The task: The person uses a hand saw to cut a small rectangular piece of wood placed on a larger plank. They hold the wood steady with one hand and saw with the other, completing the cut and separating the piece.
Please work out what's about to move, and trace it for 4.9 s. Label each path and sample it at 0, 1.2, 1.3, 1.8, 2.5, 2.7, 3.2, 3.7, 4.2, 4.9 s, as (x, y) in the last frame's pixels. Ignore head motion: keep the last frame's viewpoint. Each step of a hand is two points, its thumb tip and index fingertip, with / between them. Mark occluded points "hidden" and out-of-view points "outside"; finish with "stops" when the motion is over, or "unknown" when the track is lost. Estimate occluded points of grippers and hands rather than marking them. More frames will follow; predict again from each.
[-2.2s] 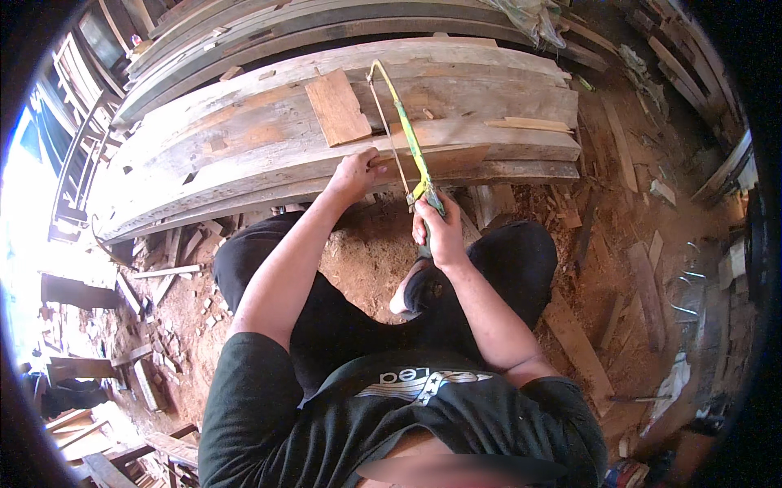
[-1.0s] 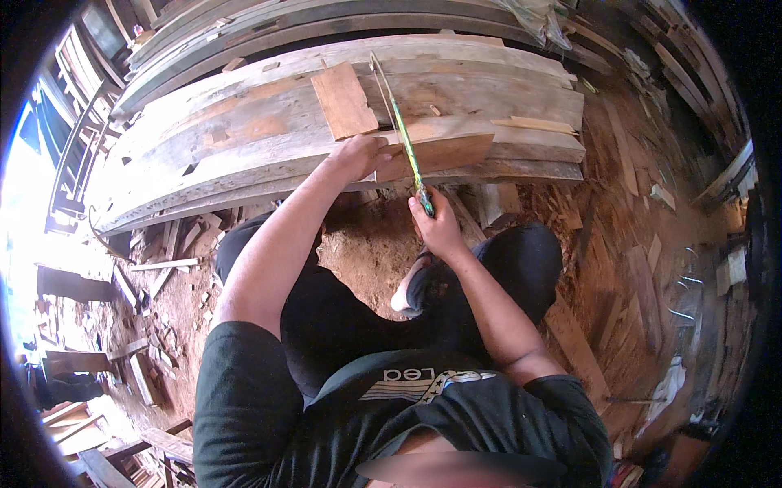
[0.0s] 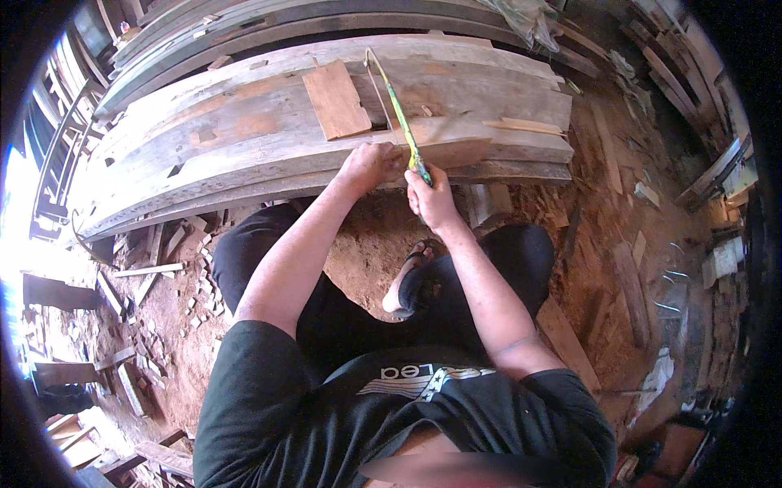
yellow-green hacksaw: (402, 120) (421, 157) (431, 172) (416, 142) (422, 149) (424, 159) (418, 158) (422, 135) (414, 130) (417, 140)
left hand: (394, 162)/(393, 153) (396, 160)/(389, 154) (397, 158)/(388, 151) (397, 164)/(392, 155) (393, 154)/(383, 145) (392, 152)/(386, 144) (389, 151)/(386, 140) (394, 161)/(388, 151) (356, 163)/(348, 121) (243, 307)/(271, 301)
right hand: (405, 172)/(413, 182) (427, 239)/(434, 246) (436, 259)/(442, 266) (432, 207)/(435, 211) (429, 222)/(432, 227) (431, 237)/(435, 243) (428, 236)/(433, 241) (424, 205)/(428, 209) (415, 207)/(421, 209) (416, 203)/(417, 211)

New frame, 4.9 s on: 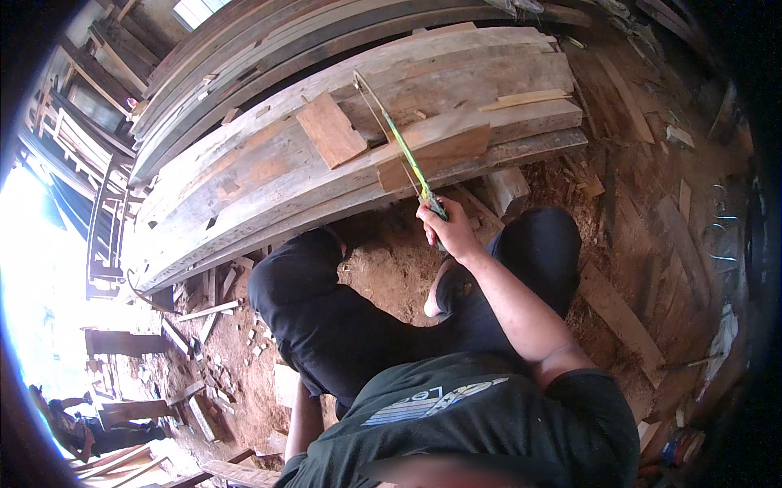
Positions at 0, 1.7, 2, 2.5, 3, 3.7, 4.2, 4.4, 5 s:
left hand: (286, 331)/(312, 322) (329, 312)/(337, 306) (339, 296)/(347, 286) (356, 292)/(355, 282) (355, 274)/(351, 247) (394, 177)/(381, 158) (400, 180)/(388, 167) (400, 177)/(388, 165) (399, 174)/(390, 162)
right hand: (418, 210)/(422, 217) (416, 212)/(421, 215) (418, 207)/(421, 212) (405, 208)/(413, 203) (406, 206)/(410, 208) (425, 218)/(424, 215) (426, 222)/(429, 222) stops

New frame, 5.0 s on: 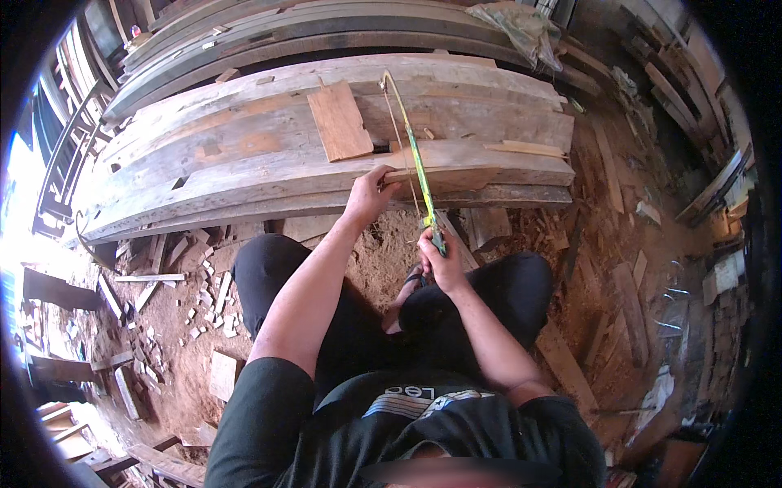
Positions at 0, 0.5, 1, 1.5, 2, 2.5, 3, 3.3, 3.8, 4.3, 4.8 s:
yellow-green hacksaw: (417, 154) (420, 153) (434, 155) (434, 159) (417, 158) (408, 160) (410, 168) (406, 166) (412, 160) (412, 160) (413, 152)
left hand: (398, 186)/(391, 172) (395, 190)/(390, 182) (403, 196)/(399, 189) (402, 196)/(390, 191) (255, 284)/(238, 258) (269, 404)/(271, 404) (304, 382)/(304, 383) (303, 380)/(303, 380) (249, 302)/(243, 295) (392, 190)/(389, 176) (392, 193)/(392, 184)
right hand: (419, 239)/(422, 244) (428, 235)/(427, 241) (432, 251)/(428, 254) (431, 249)/(428, 253) (417, 244)/(419, 250) (406, 233)/(412, 242) (414, 241)/(418, 249) (412, 251)/(415, 257) (420, 242)/(422, 248) (419, 244)/(423, 249) (418, 223)/(424, 228)

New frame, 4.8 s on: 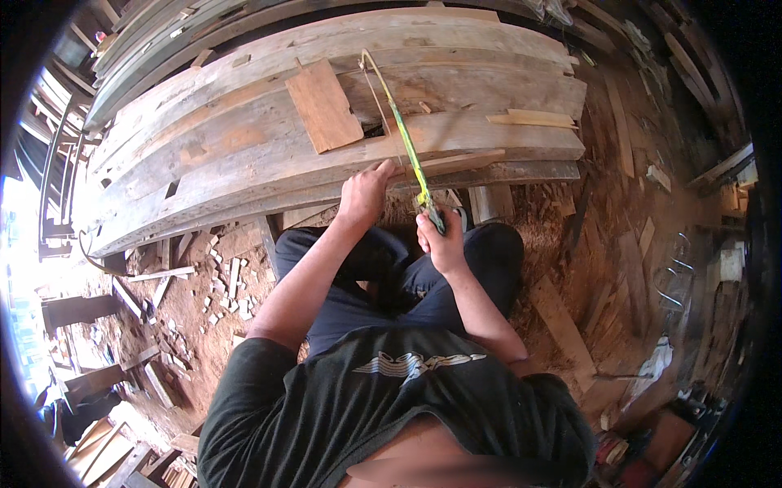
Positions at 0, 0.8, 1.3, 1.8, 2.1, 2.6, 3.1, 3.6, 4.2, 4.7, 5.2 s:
yellow-green hacksaw: (407, 140) (424, 179) (426, 169) (428, 168) (425, 182) (417, 162) (414, 159) (419, 160) (419, 160) (424, 156) (416, 143)
right hand: (415, 218)/(421, 222) (440, 281)/(447, 286) (447, 265)/(449, 270) (443, 264)/(447, 271) (437, 283)/(443, 287) (436, 252)/(438, 259) (435, 236)/(440, 243) (429, 251)/(434, 265) (428, 251)/(430, 263) (434, 243)/(434, 254) (427, 233)/(430, 243)

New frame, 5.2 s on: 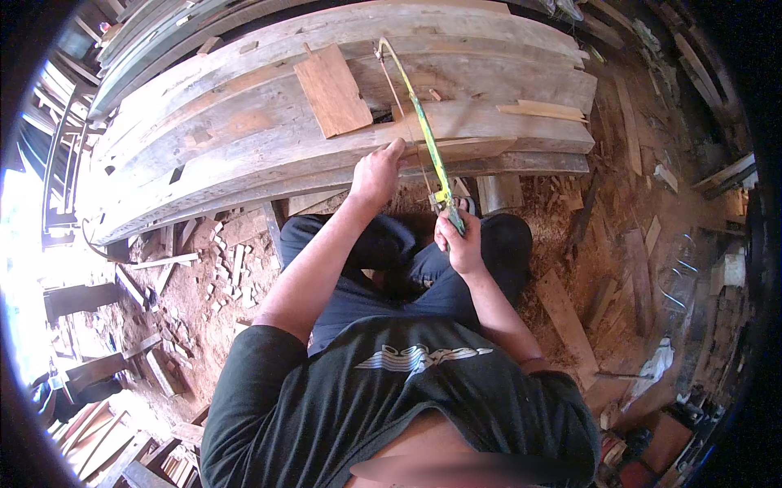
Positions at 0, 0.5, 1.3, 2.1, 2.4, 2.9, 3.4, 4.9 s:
yellow-green hacksaw: (426, 129) (431, 128) (431, 146) (435, 157) (435, 162) (429, 160) (424, 165) (424, 157)
right hand: (436, 220)/(439, 231) (443, 214)/(444, 221) (445, 241)/(447, 252) (451, 256)/(453, 265) (446, 260)/(448, 269) (431, 266)/(437, 273) (421, 267)/(429, 275) (433, 259)/(439, 266)

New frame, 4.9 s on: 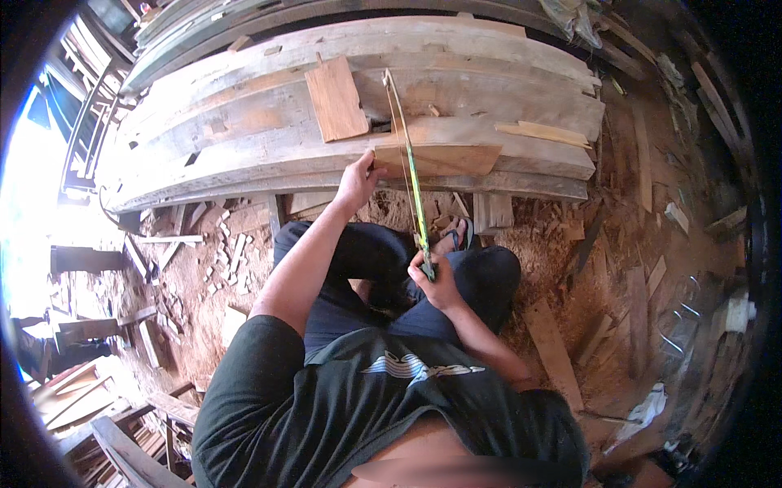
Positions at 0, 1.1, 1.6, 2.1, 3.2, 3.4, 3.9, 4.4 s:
yellow-green hacksaw: (412, 167) (427, 163) (431, 167) (425, 170) (424, 172) (424, 168) (417, 150) (421, 144)
long thin brown wooden board: (436, 161) (445, 162) (446, 164) (446, 163) (447, 166) (449, 164) (456, 175) (456, 164)
left hand: (383, 171)/(377, 159) (392, 171)/(386, 160) (392, 164)/(390, 152) (392, 166)/(391, 154) (406, 163)/(401, 151) (407, 165)/(401, 153) (410, 178)/(408, 169) (402, 169)/(405, 161)
right hand: (409, 267)/(414, 274) (427, 261)/(428, 272) (429, 268)/(431, 277) (431, 259)/(434, 270) (422, 263)/(426, 275) (427, 254)/(428, 269) (419, 228)/(420, 243) (415, 220)/(416, 232)

